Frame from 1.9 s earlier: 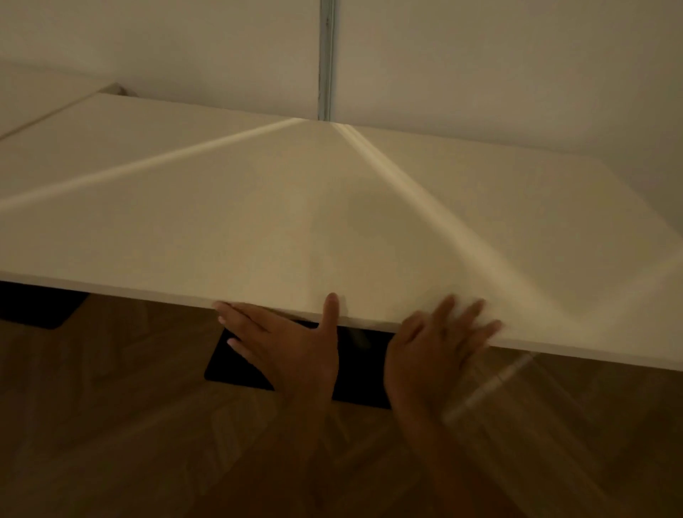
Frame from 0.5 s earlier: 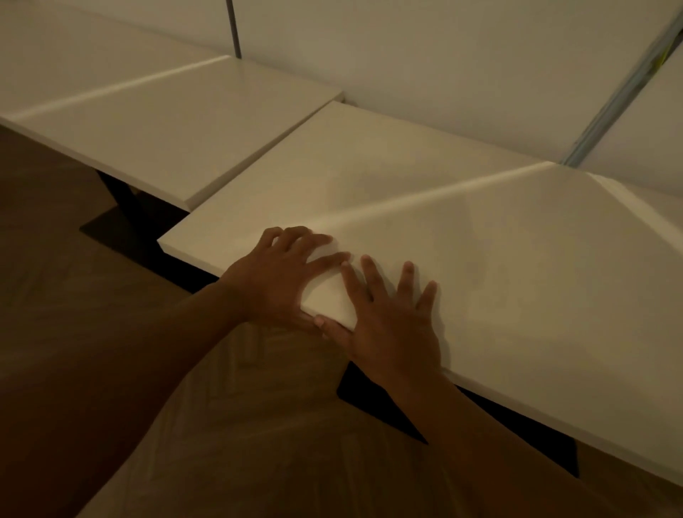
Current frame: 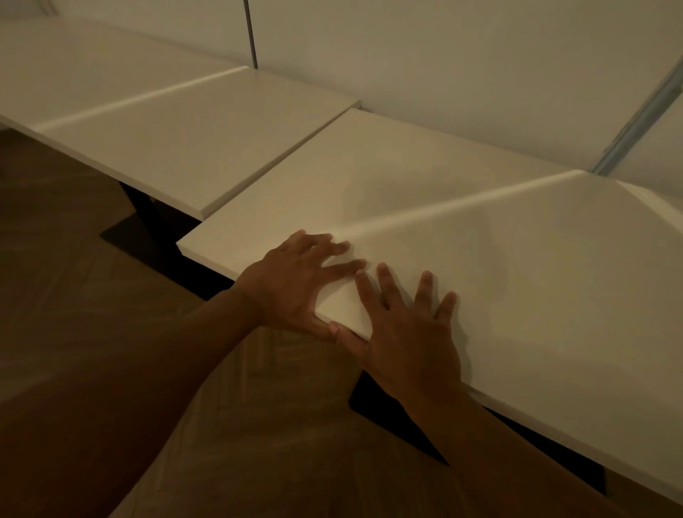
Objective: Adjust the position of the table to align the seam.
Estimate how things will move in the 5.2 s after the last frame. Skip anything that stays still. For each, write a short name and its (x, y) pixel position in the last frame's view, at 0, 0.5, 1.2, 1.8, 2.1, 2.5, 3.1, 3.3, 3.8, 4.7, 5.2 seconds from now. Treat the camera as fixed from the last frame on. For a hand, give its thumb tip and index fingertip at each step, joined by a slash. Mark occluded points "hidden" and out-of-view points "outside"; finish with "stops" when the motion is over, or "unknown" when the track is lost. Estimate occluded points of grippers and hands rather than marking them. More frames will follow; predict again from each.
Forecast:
white rectangular table: (518, 278) (507, 267) (491, 252) (492, 254) (506, 259) (530, 265) (530, 265) (557, 273) (549, 277) (545, 280) (548, 274)
left hand: (345, 332)/(362, 258) (344, 321)/(361, 249) (344, 306)/(361, 239) (344, 309)/(363, 239) (350, 310)/(368, 238) (431, 351)/(435, 271) outside outside outside outside outside
right hand: (332, 323)/(365, 271) (332, 309)/(365, 259) (330, 294)/(364, 258) (329, 295)/(365, 255) (355, 292)/(373, 260) (445, 358)/(462, 310) outside outside outside outside outside

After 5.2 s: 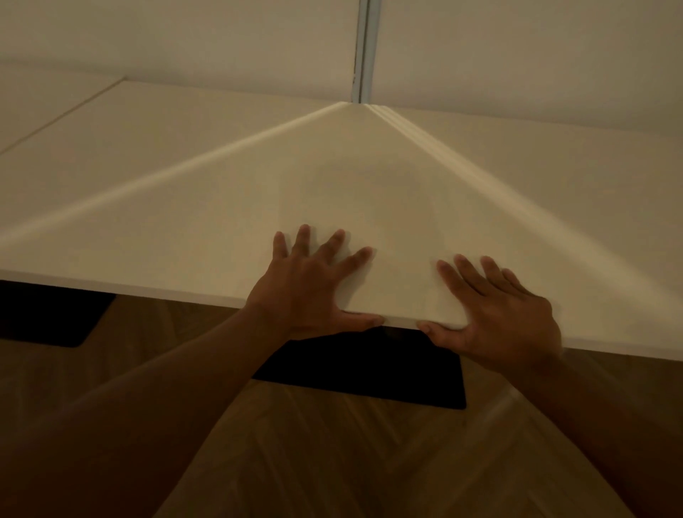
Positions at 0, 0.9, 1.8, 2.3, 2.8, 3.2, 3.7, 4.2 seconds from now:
white rectangular table: (357, 203) (360, 198) (358, 200) (349, 202) (349, 202) (339, 200) (342, 207) (342, 212)
left hand: (377, 319)/(368, 242) (392, 310)/(378, 236) (386, 313)/(373, 238) (350, 306)/(345, 249) (129, 280)/(140, 228) (58, 234)/(80, 211) (52, 234)/(77, 211) (52, 233)/(77, 210)
right hand: (421, 322)/(447, 264) (433, 308)/(459, 253) (432, 305)/(458, 253) (413, 309)/(433, 261) (174, 298)/(195, 245) (65, 278)/(78, 235) (63, 263)/(87, 227) (63, 263)/(87, 228)

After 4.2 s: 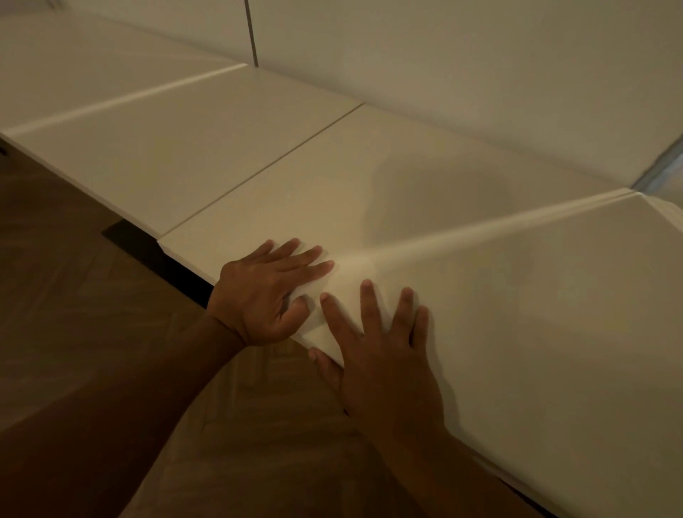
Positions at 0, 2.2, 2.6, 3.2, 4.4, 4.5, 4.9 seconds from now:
white rectangular table: (534, 304) hidden (563, 319) (563, 319) (535, 306) stops

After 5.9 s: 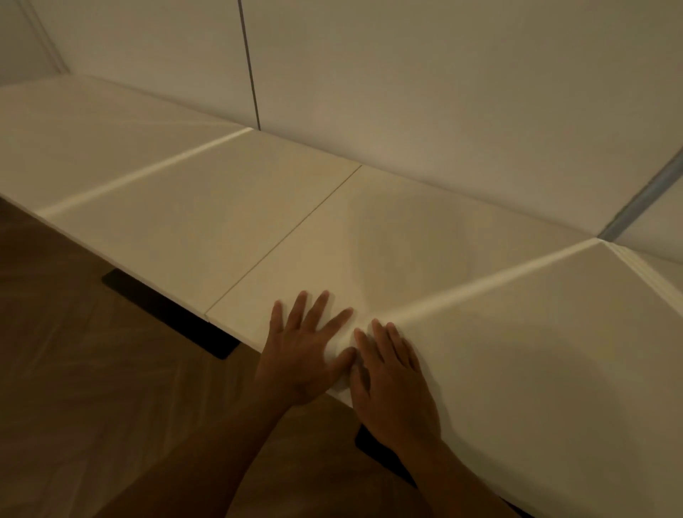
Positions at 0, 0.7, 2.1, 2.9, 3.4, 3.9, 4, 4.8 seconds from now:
white rectangular table: (523, 347) (552, 376) (552, 376) outside outside outside outside outside
left hand: (355, 347)/(348, 303) (466, 438)/(447, 386) outside outside outside outside outside outside
right hand: (355, 361)/(357, 331) (477, 458)/(469, 402) outside outside outside outside outside outside

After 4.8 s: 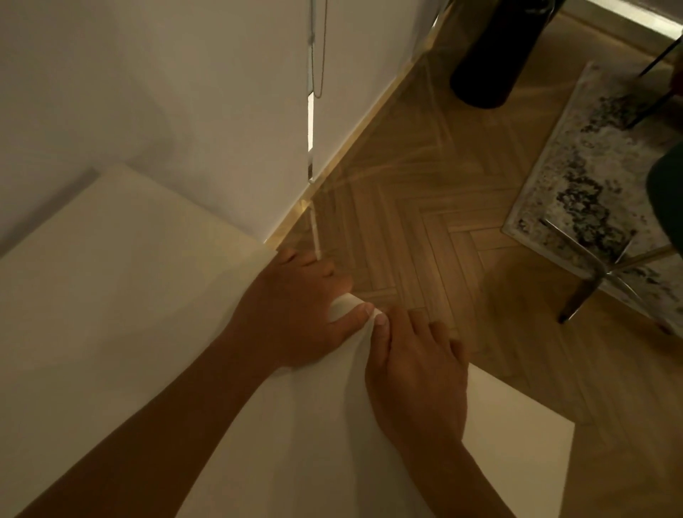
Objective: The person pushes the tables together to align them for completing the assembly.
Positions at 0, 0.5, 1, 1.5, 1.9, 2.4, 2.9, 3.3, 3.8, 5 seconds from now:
white rectangular table: (219, 417) (211, 408) (214, 414) outside stops
left hand: (369, 300)/(338, 299) (375, 302)/(335, 296) (372, 298)/(331, 294) (297, 324)/(281, 267) (152, 470)/(137, 403) outside unknown
right hand: (389, 318)/(380, 334) (387, 314)/(375, 336) (389, 313)/(377, 339) (314, 345)/(329, 297) (181, 480)/(192, 390) outside unknown

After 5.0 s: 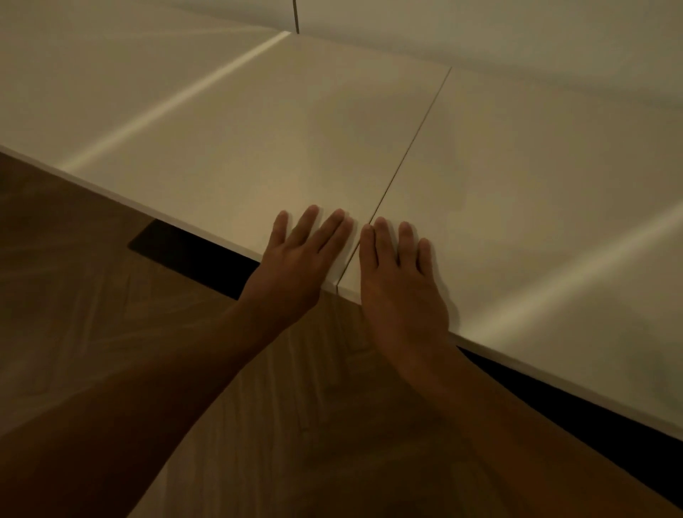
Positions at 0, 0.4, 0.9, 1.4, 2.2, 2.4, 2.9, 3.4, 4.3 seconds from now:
white rectangular table: (587, 262) (587, 262) (594, 249) (607, 253) outside stops
left hand: (309, 281)/(345, 219) (314, 281)/(341, 218) (360, 308)/(358, 222) (364, 299)/(364, 214) (373, 310)/(379, 213) (400, 325)/(409, 231) (548, 381)/(566, 281) (634, 411)/(624, 301) outside
right hand: (373, 279)/(373, 218) (370, 278)/(375, 222) (341, 300)/(368, 213) (344, 294)/(374, 220) (357, 308)/(385, 224) (392, 317)/(424, 244) (551, 384)/(580, 282) (653, 416)/(648, 321) outside

